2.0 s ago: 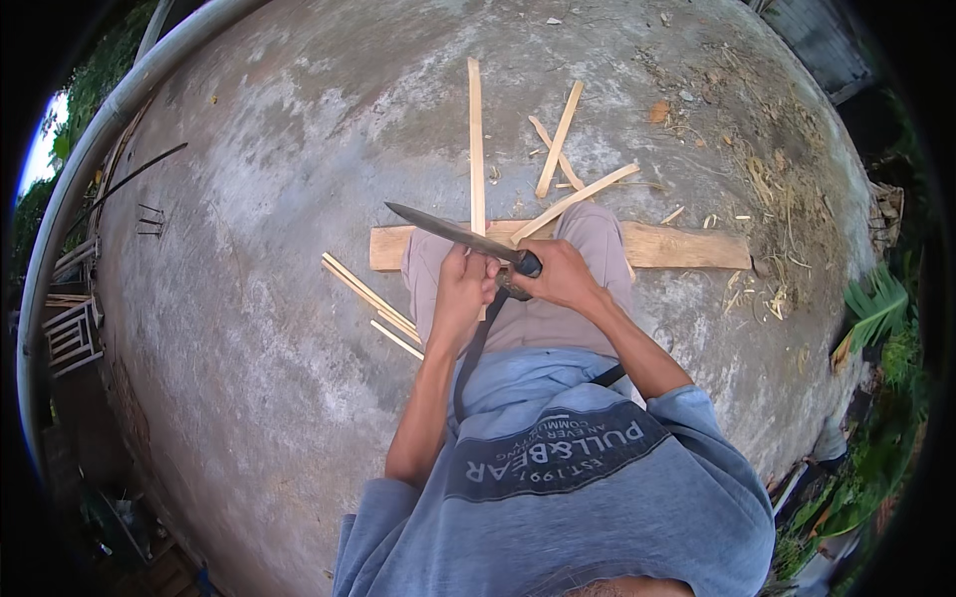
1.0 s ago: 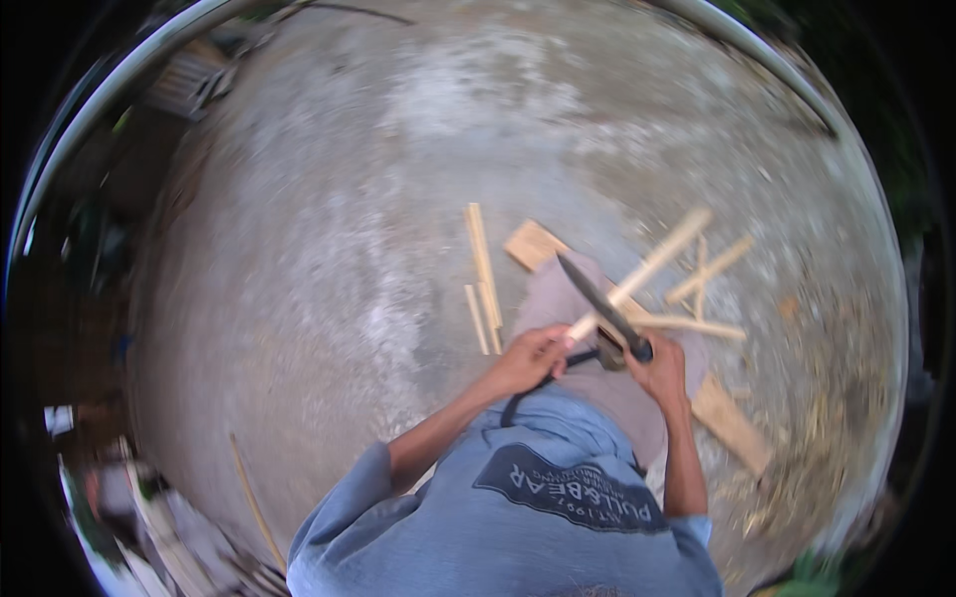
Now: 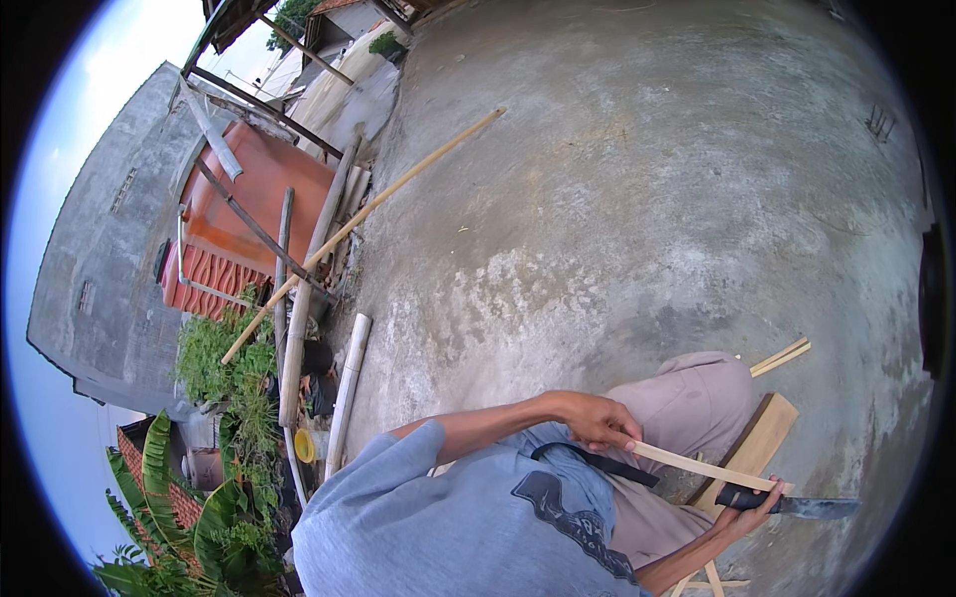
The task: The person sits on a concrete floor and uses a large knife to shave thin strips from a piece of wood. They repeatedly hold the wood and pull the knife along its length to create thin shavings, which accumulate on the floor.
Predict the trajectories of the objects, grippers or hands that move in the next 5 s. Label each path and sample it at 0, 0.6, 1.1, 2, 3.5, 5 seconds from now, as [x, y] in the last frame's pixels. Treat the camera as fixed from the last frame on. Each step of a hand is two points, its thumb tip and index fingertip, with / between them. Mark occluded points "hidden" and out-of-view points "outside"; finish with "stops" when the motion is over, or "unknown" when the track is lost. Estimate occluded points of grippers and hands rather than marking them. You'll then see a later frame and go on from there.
large black-handled knife: [786, 504] [781, 468] [798, 453] [801, 458] [776, 434] [763, 459]
thin pale wood strip: [690, 466] [678, 454] [700, 439] [721, 432] [696, 374] [766, 461]
left hand: [634, 450]/[632, 460] [700, 438]/[688, 452] [718, 406]/[706, 409] [718, 431]/[697, 447] [727, 381]/[712, 382] [740, 448]/[713, 447]
right hand: [781, 488]/[778, 479] [764, 448]/[762, 448] [782, 432]/[779, 435] [794, 439]/[783, 441] [764, 429]/[761, 438] [739, 501]/[740, 508]

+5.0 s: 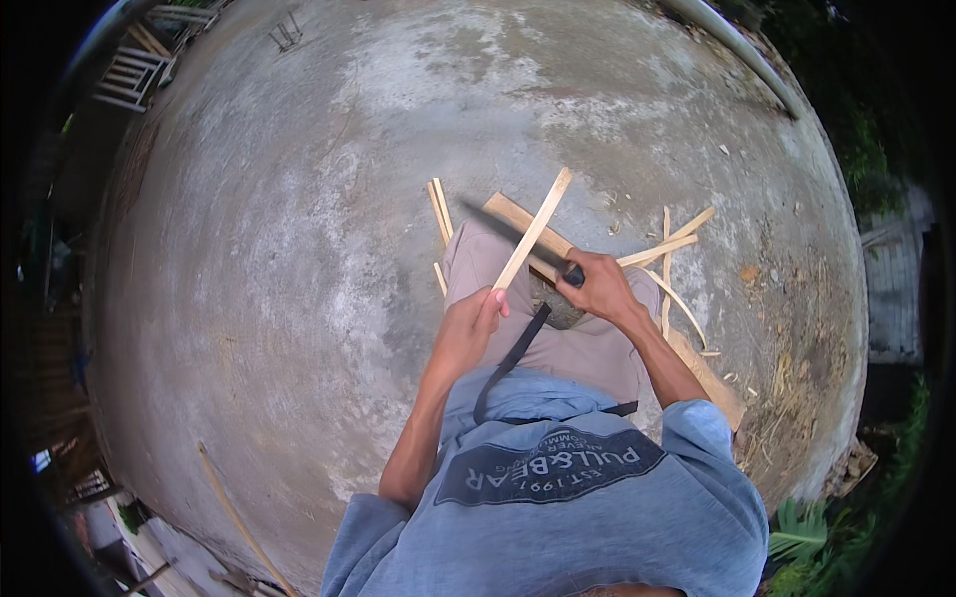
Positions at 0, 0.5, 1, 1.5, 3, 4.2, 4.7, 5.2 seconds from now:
large black-handled knife: [526, 245] [566, 251] [634, 228] [634, 246] [637, 269] [660, 298] [648, 268] [693, 276]
thin pale wood strip: [520, 254] [535, 258] [504, 308] [496, 324] [524, 244] hidden [558, 264] [558, 264]
thin pale wood strip: [645, 255] [645, 255] [645, 255] [645, 255] [651, 254] [673, 270] [697, 257] [685, 295]
left hand: [500, 291]/[499, 319] [523, 293]/[523, 320] [517, 314]/[509, 312] [512, 307]/[513, 312] [538, 252]/[535, 243] [629, 265]/[620, 267] [652, 279]/[649, 287] [634, 313]/[628, 323]
right hand: [568, 268]/[577, 262] [595, 281]/[606, 277] [611, 243]/[608, 248] [608, 262]/[606, 265] [626, 255]/[623, 263] [630, 297]/[631, 300] [652, 309]/[659, 311] [692, 310]/[693, 317]

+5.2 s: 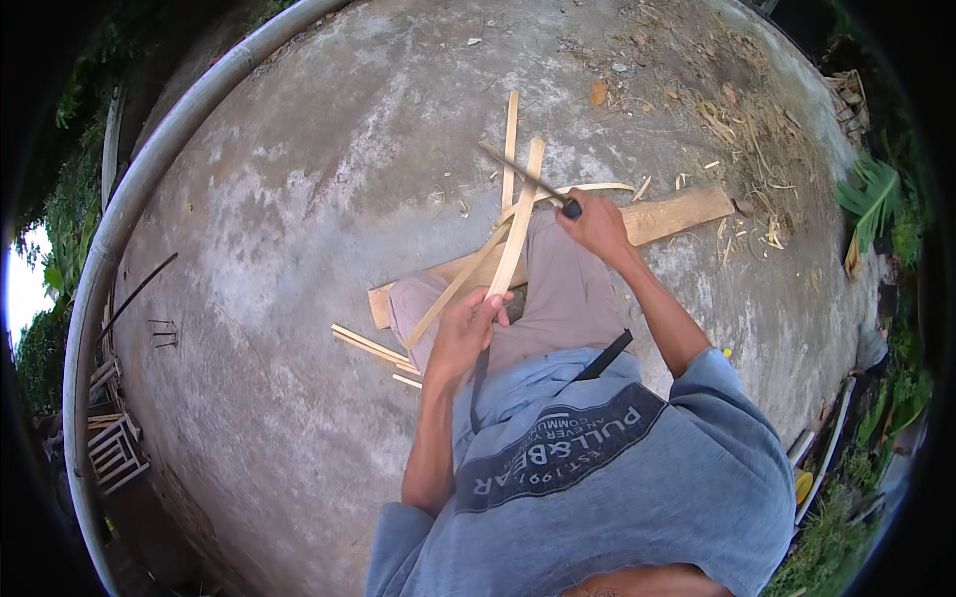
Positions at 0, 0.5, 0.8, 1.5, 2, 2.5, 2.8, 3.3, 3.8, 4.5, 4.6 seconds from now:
large black-handled knife: [535, 182] [491, 250] [592, 216] [470, 272] [496, 198] [568, 209] [594, 190] [574, 163] [528, 179] [474, 193] [510, 193]
thin pale wood strip: [518, 231] [478, 223] [502, 236] [403, 326] [465, 287] [397, 273] [397, 269] [419, 207] [491, 247] [480, 281] [477, 277]
wide curved wood strip: [575, 188] [575, 188] [575, 188] [575, 188] [575, 188] [575, 188] [567, 194] [547, 197] [515, 228] [491, 216] [502, 223]
left hand: [497, 297]/[508, 301] [477, 284]/[475, 285] [476, 315]/[474, 313] [424, 300]/[420, 292] [468, 303]/[467, 298] [400, 326]/[404, 329] [417, 326]/[421, 335] [431, 247]/[445, 255] [507, 264]/[523, 271] [509, 290]/[515, 295] [508, 288]/[513, 291]
right hand: [564, 206]/[575, 205] [534, 277]/[541, 262] [572, 204]/[579, 212] [514, 291]/[522, 273] [519, 240]/[536, 226] [548, 220]/[560, 211] [576, 178]/[578, 192] [555, 168]/[556, 176] [512, 206]/[517, 208] [497, 231]/[503, 224] [503, 222]/[509, 216]

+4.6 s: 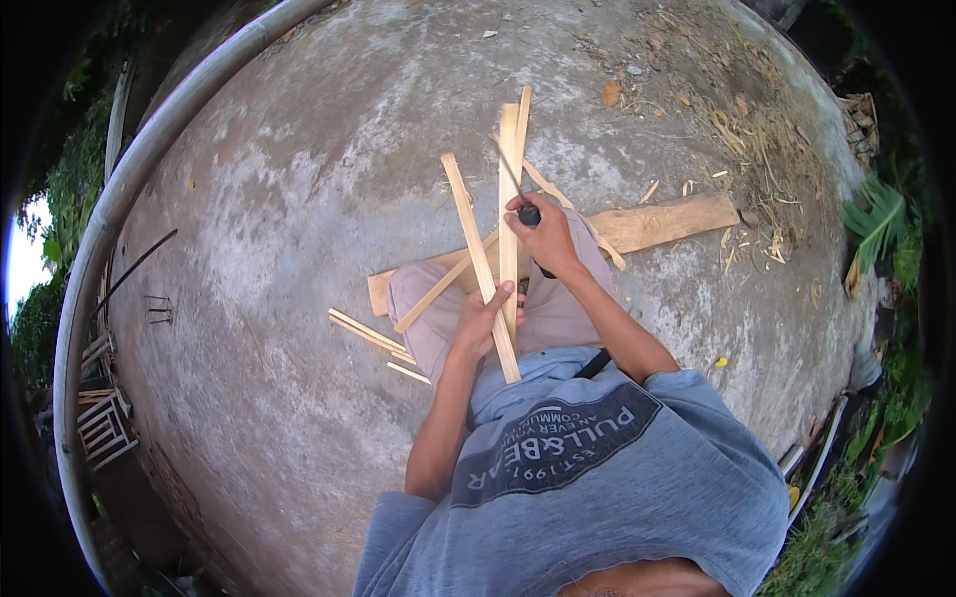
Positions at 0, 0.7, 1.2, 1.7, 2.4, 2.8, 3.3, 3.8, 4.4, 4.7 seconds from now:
large black-handled knife: [517, 187] [630, 191] [643, 196] [471, 278] [494, 247] [485, 253] [481, 236] [523, 233] [523, 230] [520, 214]
thin pale wood strip: [448, 279] [448, 279] [448, 279] [448, 279] [452, 274] [453, 272] [435, 249] [414, 268] [436, 237] [457, 216]
thin pale wood strip: [481, 269] [433, 241] [419, 251] [398, 271] [374, 344] [389, 340] stops
wide curved wood strip: [508, 216] [582, 220] [580, 178] stops
left hand: [510, 282]/[514, 285] [432, 268]/[447, 270] [424, 270]/[434, 263] [421, 287]/[424, 278] [380, 357]/[384, 352] [405, 350]/[382, 343] [404, 229]/[398, 223] [398, 212]/[407, 232] [450, 218]/[459, 217] [445, 206]/[476, 213]
right hand: [509, 215]/[515, 209] [604, 190]/[609, 190] [622, 180]/[622, 182] [472, 302]/[479, 297] [471, 252]/[479, 258] [463, 255]/[467, 261] [462, 238]/[457, 244] [504, 244]/[510, 246] [512, 239]/[510, 229] [525, 221]/[503, 218]

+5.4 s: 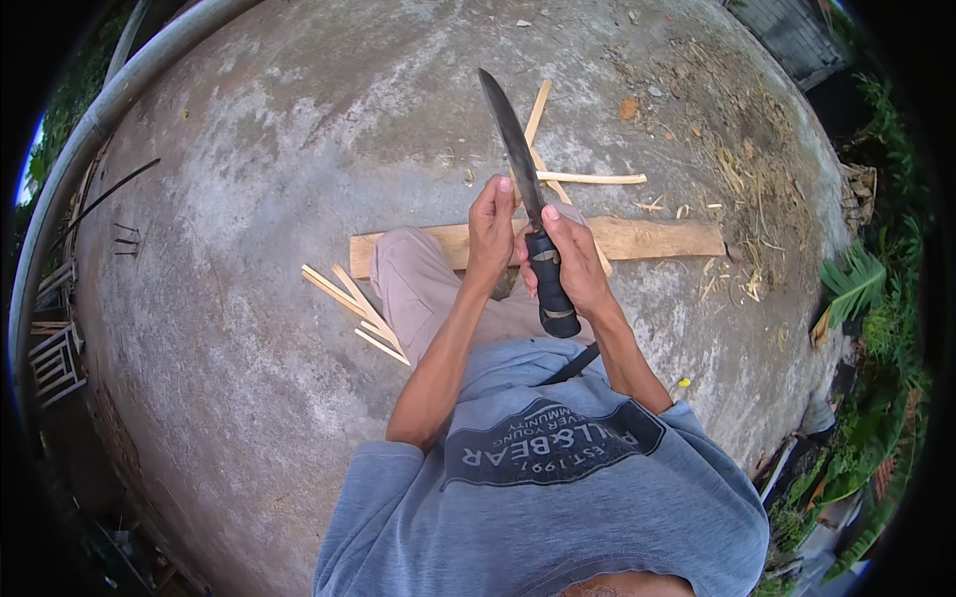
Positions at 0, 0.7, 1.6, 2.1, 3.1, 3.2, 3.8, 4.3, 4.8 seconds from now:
large black-handled knife: [533, 206] [536, 205] [547, 201] [559, 199] [569, 200] [569, 201] [575, 203] [565, 203] [561, 197]
thin pale wood strip: [509, 194] [515, 194] [525, 193] [537, 191] [551, 199] [551, 200] [557, 204] [545, 213] [544, 210]
left hand: [503, 178]/[516, 206] [507, 178]/[521, 204] [522, 179]/[535, 200] [531, 176]/[546, 205] [553, 174]/[564, 201] [552, 174]/[563, 201] [555, 180]/[568, 199] [553, 185]/[559, 205] [551, 195]/[547, 215]
right hand: [552, 208]/[521, 234] [553, 209]/[529, 245] [563, 208]/[537, 241] [571, 207]/[538, 223] [583, 200]/[558, 220] [583, 199]/[558, 219] [589, 196]/[561, 221] [579, 205]/[557, 222] [575, 211]/[551, 190]

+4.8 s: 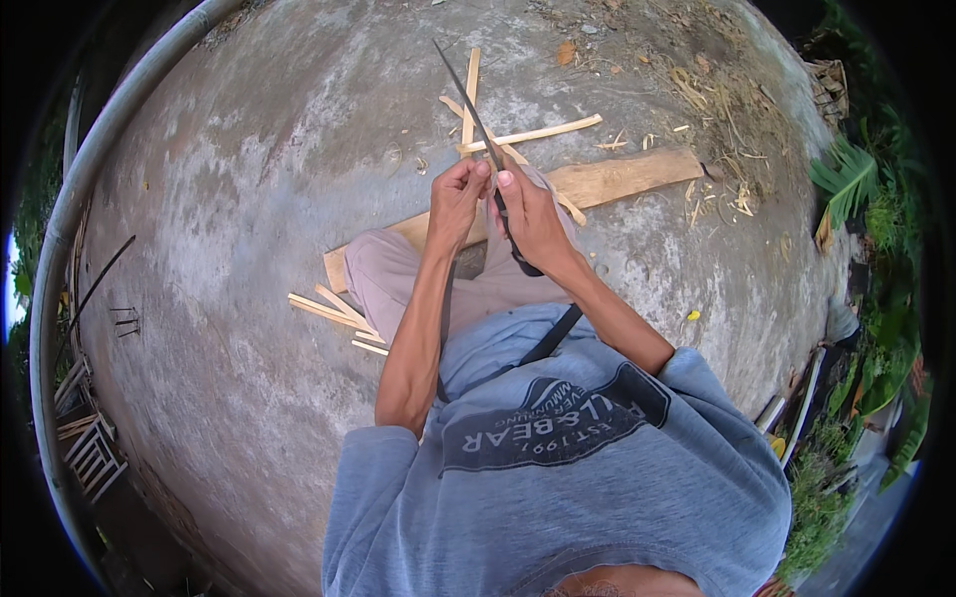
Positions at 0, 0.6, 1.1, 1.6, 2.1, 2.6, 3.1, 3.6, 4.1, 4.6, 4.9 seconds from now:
large black-handled knife: [494, 161] [479, 151] [489, 192] [454, 212] [463, 211] stops
thin pale wood strip: [487, 179] [481, 176] [364, 118] [368, 255] [376, 253] [380, 281] [378, 298] [390, 307] [386, 322] [373, 306] [401, 337]
left hand: [487, 162]/[490, 183] [476, 157]/[487, 176] [339, 112]/[383, 127] [332, 180]/[385, 182] [347, 179]/[385, 181] [354, 177]/[380, 182] [300, 223]/[319, 227] [297, 242]/[313, 241] [277, 248]/[296, 244] [309, 246]/[329, 242] [298, 301]/[311, 286]
right hand: [507, 172]/[484, 157] [499, 174]/[493, 146] [473, 185]/[489, 178] [449, 219]/[454, 200] [370, 174]/[360, 161] [378, 201]/[380, 190] [395, 229]/[395, 219] [382, 252]/[380, 258] [386, 292]/[382, 299] [366, 253]/[369, 270] [402, 244]/[408, 265]

